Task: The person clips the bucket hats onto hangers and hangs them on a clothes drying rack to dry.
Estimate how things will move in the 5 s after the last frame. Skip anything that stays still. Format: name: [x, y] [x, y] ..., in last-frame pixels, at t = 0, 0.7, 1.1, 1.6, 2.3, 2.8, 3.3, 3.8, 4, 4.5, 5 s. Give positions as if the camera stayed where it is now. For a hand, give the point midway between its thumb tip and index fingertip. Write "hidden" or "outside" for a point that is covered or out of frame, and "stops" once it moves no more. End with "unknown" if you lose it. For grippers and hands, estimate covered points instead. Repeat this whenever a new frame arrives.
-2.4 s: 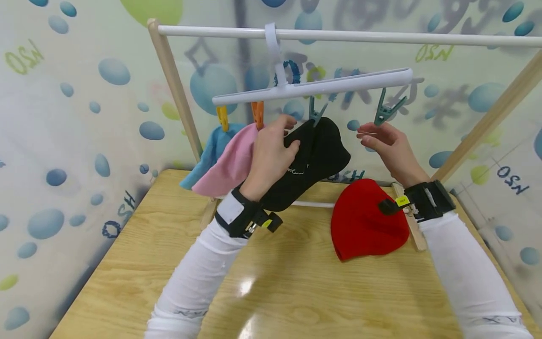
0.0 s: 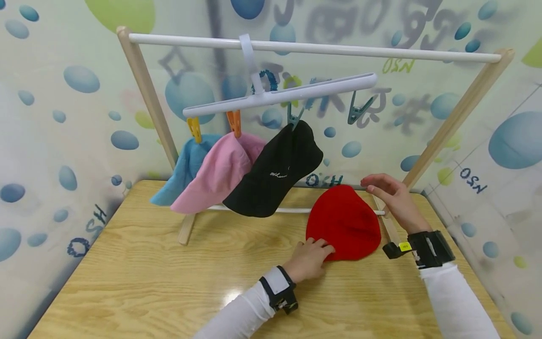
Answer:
red bucket hat: [343, 224] [320, 222] [319, 222] [312, 224] [312, 230] [315, 233] [320, 219] [323, 213] [326, 209] [332, 202] [336, 191]
left hand: [324, 262] [310, 256] [327, 255] [319, 256] [309, 264] [309, 257] [316, 224] [317, 204] [317, 198] [325, 182] [329, 169]
right hand: [362, 185] [358, 179] [357, 139] [364, 100] [360, 109] [349, 116] [348, 124] [348, 128] [346, 132] [339, 136] [335, 139]

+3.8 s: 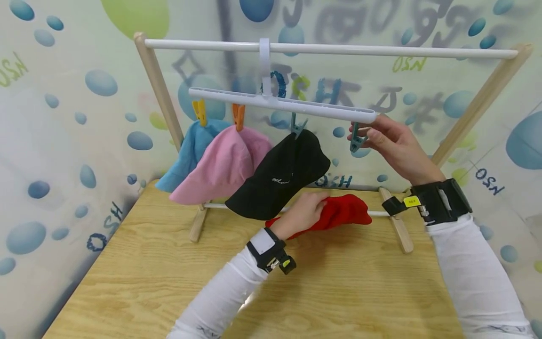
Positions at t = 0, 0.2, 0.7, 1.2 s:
red bucket hat: [331, 213] [334, 209] [340, 201] [344, 191]
left hand: [325, 204] [325, 198] [333, 182] [336, 169]
right hand: [356, 128] [354, 131] [347, 136] [343, 139]

